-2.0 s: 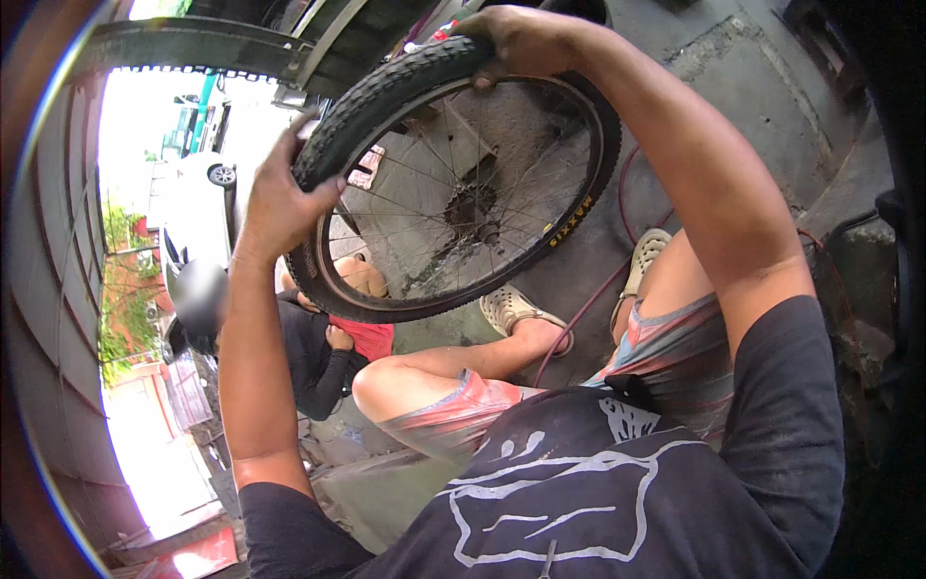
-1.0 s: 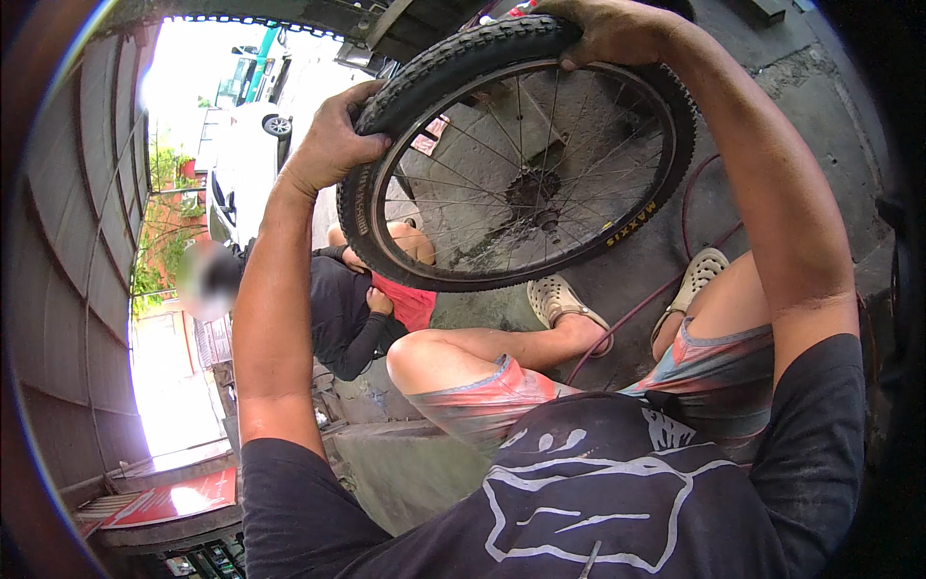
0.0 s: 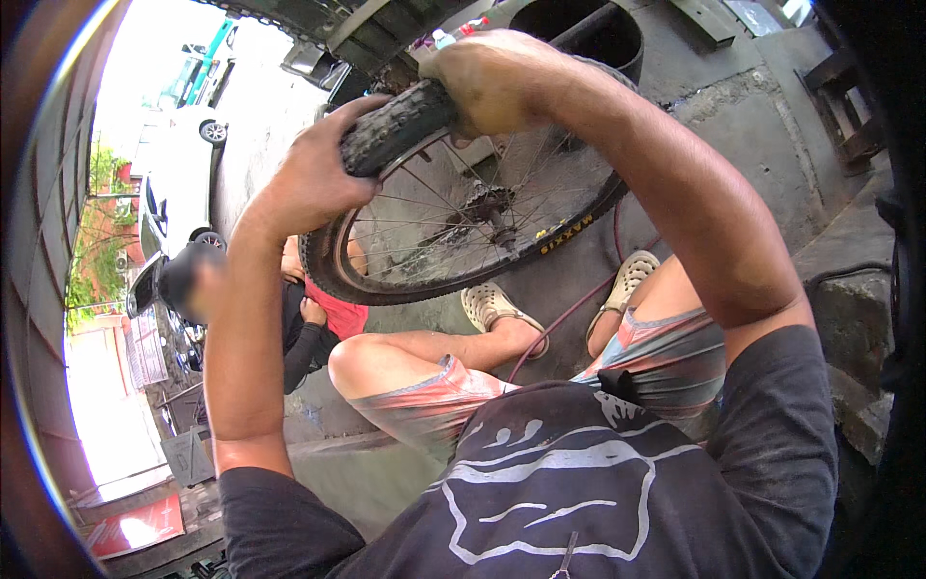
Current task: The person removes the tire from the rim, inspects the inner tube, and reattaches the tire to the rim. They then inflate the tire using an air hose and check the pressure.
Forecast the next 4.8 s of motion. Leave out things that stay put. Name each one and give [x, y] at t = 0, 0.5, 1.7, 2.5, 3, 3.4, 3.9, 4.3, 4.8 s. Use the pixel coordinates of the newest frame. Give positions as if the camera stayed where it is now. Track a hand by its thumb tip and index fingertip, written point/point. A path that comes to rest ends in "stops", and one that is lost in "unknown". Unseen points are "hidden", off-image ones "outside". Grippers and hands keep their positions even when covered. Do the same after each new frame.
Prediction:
bicycle wheel with black knobby tire: [475, 191] [468, 190] [477, 191] [492, 192] [489, 187] [493, 177] [478, 171] [498, 167] [493, 177]
red air hose with brass nozzle: [618, 234] [618, 234] [618, 234] [618, 234] [618, 234] [714, 251] [673, 125] [454, 224] [432, 222]
left hand: [378, 179]/[377, 114] [363, 190]/[352, 144] [395, 140]/[375, 95] [359, 188]/[350, 122] [340, 169]/[303, 128] [381, 153]/[355, 128] [375, 134]/[364, 97] [386, 152]/[375, 108] [385, 180]/[385, 128]
right hand: [475, 134]/[445, 91] [439, 120]/[414, 100] [624, 88]/[621, 60] [739, 157]/[742, 145] [739, 292]/[739, 283] [674, 288]/[673, 281] [646, 104]/[625, 105] [445, 194]/[434, 195] [425, 189]/[414, 197]

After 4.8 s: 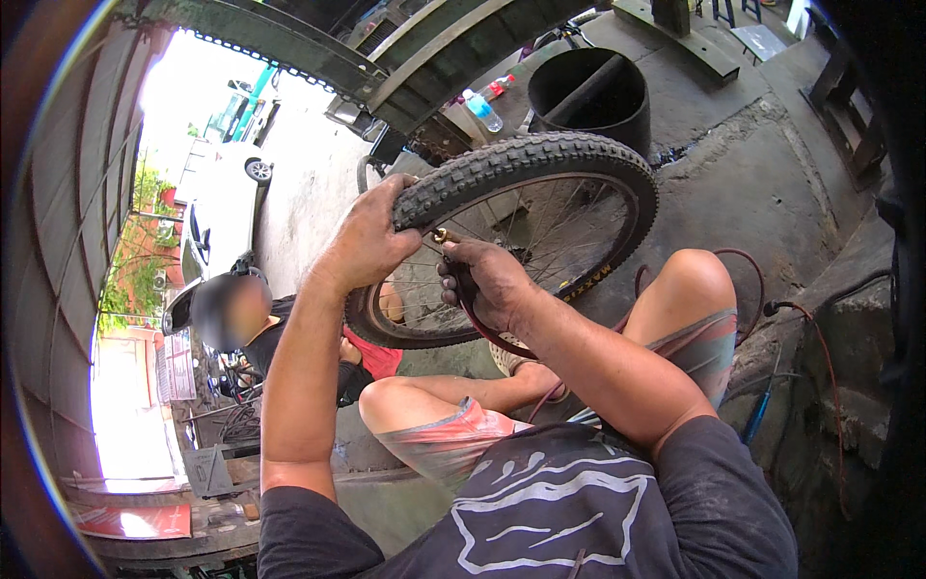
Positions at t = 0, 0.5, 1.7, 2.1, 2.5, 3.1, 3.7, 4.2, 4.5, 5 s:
bicycle wheel with black knobby tire: [503, 232] [508, 230] [513, 230] [512, 231] [509, 232] [512, 232] [510, 232] [494, 233] [486, 229] [482, 225]
red air hose with brass nozzle: [459, 272] [458, 270] [455, 270] [455, 272] [453, 273] [452, 274] [449, 275] [460, 292] [465, 286] [475, 287]
left hand: [412, 234]/[413, 189] [423, 233]/[416, 191] [426, 243]/[414, 204] [426, 244]/[411, 206] [425, 245]/[409, 207] [416, 245]/[405, 206] [413, 248]/[400, 204] [385, 230]/[383, 174] [371, 235]/[366, 182] [357, 235]/[355, 197]
right hand: [448, 242]/[439, 249] [443, 244]/[431, 243] [437, 246]/[429, 253] [436, 246]/[427, 255] [435, 247]/[426, 257] [432, 249]/[420, 253] [429, 250]/[416, 256] [439, 263]/[428, 269] [446, 259]/[436, 264] [455, 259]/[447, 264]

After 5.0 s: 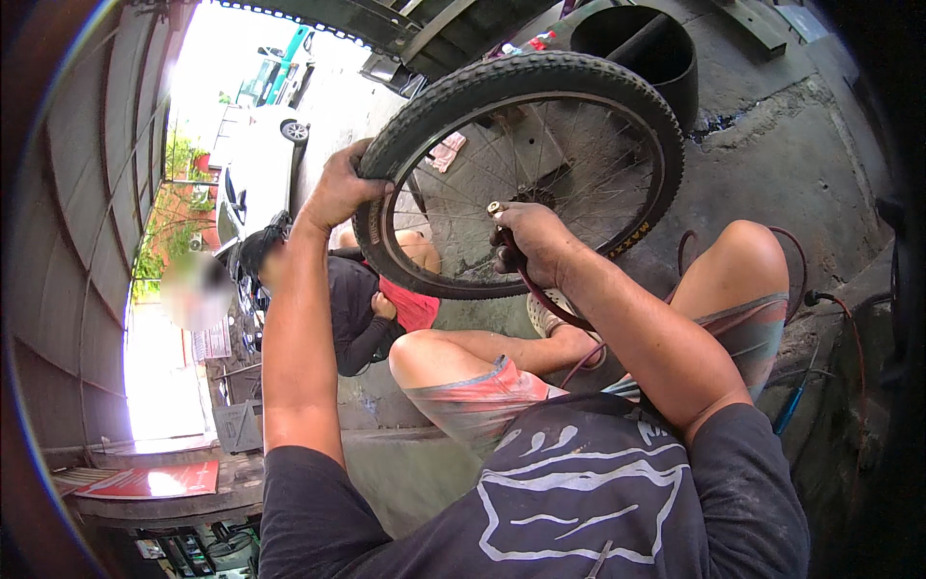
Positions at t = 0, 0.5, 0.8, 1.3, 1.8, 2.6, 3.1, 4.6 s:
bicycle wheel with black knobby tire: [521, 179] [547, 173] [536, 163] [506, 194] [509, 179] [505, 178] [519, 196] [512, 227]
red air hose with brass nozzle: [512, 243] [507, 295] [515, 305] [671, 107] [769, 220] [719, 236] stops
left hand: [389, 188]/[387, 151] [455, 182]/[426, 126] [427, 179]/[407, 111] [468, 162]/[424, 117] [441, 176]/[407, 134] [431, 198]/[401, 158] [483, 178]/[449, 130] [489, 258]/[458, 231]
right hand: [492, 213]/[484, 219] [481, 271]/[475, 277] [474, 302]/[478, 293] [606, 101]/[614, 87] [788, 247]/[788, 245] [539, 118]/[536, 62] [557, 153]/[529, 86] [584, 202]/[558, 144]

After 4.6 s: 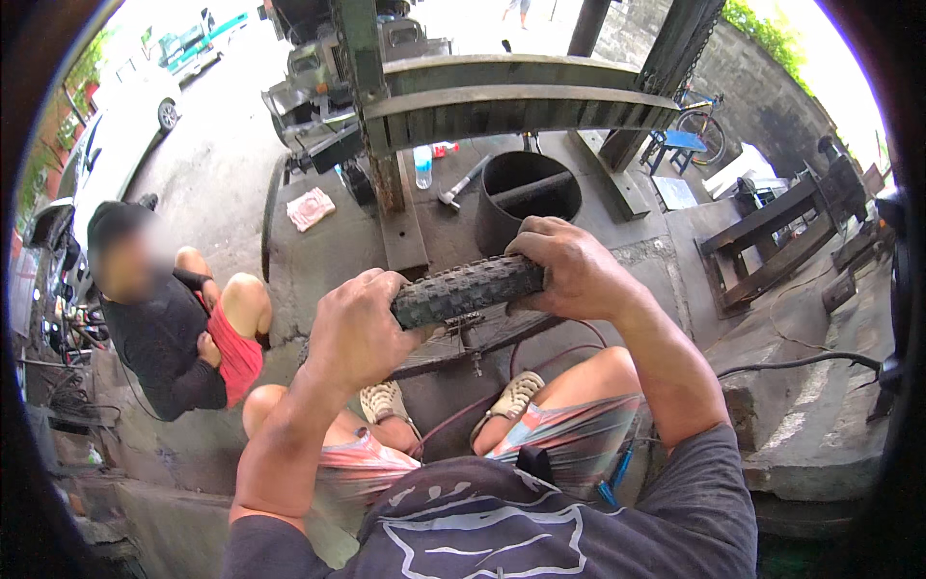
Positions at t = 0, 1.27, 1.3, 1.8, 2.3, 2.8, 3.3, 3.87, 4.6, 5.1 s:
bicycle wheel with black knobby tire: [463, 311] [495, 408] [491, 410] [474, 406] [486, 370] [479, 297] [500, 303] [459, 268] [452, 270] [453, 278]
left hand: [429, 332]/[405, 300] [417, 483]/[429, 457] [417, 482]/[430, 457] [420, 483]/[435, 452] [382, 405]/[382, 373] [388, 298]/[390, 244] [428, 285]/[428, 232] [355, 228]/[350, 198] [348, 235]/[342, 203] [335, 259]/[322, 220]
right hand: [525, 307]/[526, 262] [642, 401]/[659, 381] [642, 400]/[660, 382] [615, 416]/[621, 395] [617, 378]/[625, 338] [590, 290]/[591, 253] [546, 274]/[539, 227] [568, 208]/[562, 192] [559, 231]/[561, 190] [558, 217]/[563, 200]

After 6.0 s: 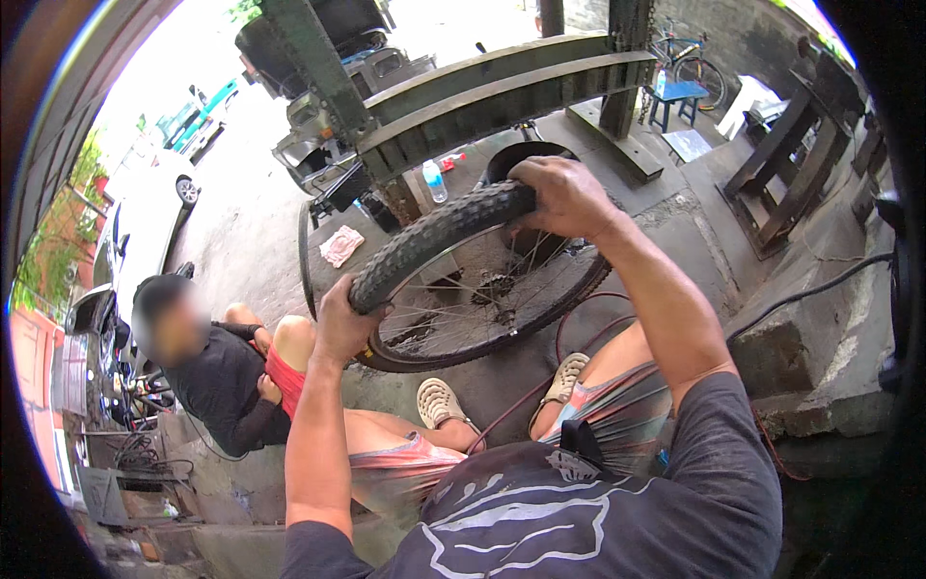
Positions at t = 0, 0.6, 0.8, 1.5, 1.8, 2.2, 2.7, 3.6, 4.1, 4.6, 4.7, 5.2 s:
bicycle wheel with black knobby tire: [480, 282] [458, 272] [459, 268] [455, 271] [451, 273] [480, 286] [482, 270] [484, 264] [482, 269] [489, 268] [494, 263] [498, 260]
left hand: [389, 311]/[369, 275] [359, 241]/[343, 223] [355, 240]/[340, 224] [343, 248]/[328, 232] [330, 275]/[322, 253] [408, 267]/[391, 231] [415, 239]/[399, 204] [369, 305]/[359, 282] [418, 261]/[407, 209] [402, 298]/[385, 253] [400, 295]/[383, 242] [382, 304]/[370, 271]
right hand: [519, 225]/[518, 175] [488, 179]/[478, 144] [490, 176]/[477, 145] [493, 185]/[475, 148] [504, 188]/[483, 150] [489, 238]/[467, 201] [515, 207]/[511, 178] [565, 207]/[548, 157] [506, 198]/[492, 161] [520, 206]/[505, 163] [529, 201]/[515, 152] [538, 183]/[519, 142]

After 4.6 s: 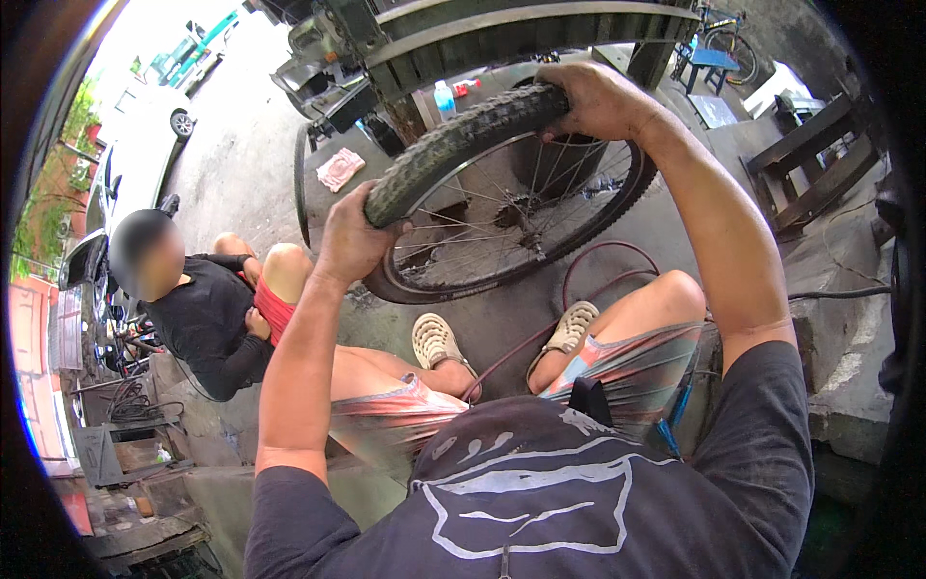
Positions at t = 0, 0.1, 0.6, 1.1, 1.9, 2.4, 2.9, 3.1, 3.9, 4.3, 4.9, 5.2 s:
bicycle wheel with black knobby tire: [506, 200] [512, 195] [514, 192] [510, 204] [468, 206] [456, 200] [498, 210] [465, 204] [481, 187] [454, 202] [474, 190] [470, 192]
red air hose with brass nozzle: [622, 269] [622, 269] [622, 269] [622, 269] [622, 269] [622, 269] [622, 269] [622, 269] [622, 269] [671, 326] [677, 254] [670, 179]
left hand: [404, 227]/[387, 176] [401, 223]/[385, 163] [379, 233]/[368, 196] [401, 174]/[397, 105] [342, 200]/[323, 168] [317, 234]/[297, 198] [410, 172]/[399, 124] [355, 166]/[342, 128] [383, 167]/[377, 117] [339, 170]/[325, 126] [403, 171]/[379, 121] [417, 165]/[392, 116]
right hand: [549, 136]/[536, 87] [559, 132]/[548, 77] [568, 115]/[550, 69] [552, 146]/[531, 84] [580, 182]/[577, 127] [554, 145]/[550, 85] [636, 158]/[648, 89] [694, 260]/[706, 234] [645, 339]/[649, 321] [626, 346]/[624, 345] [631, 300]/[631, 285] [639, 184]/[633, 164]

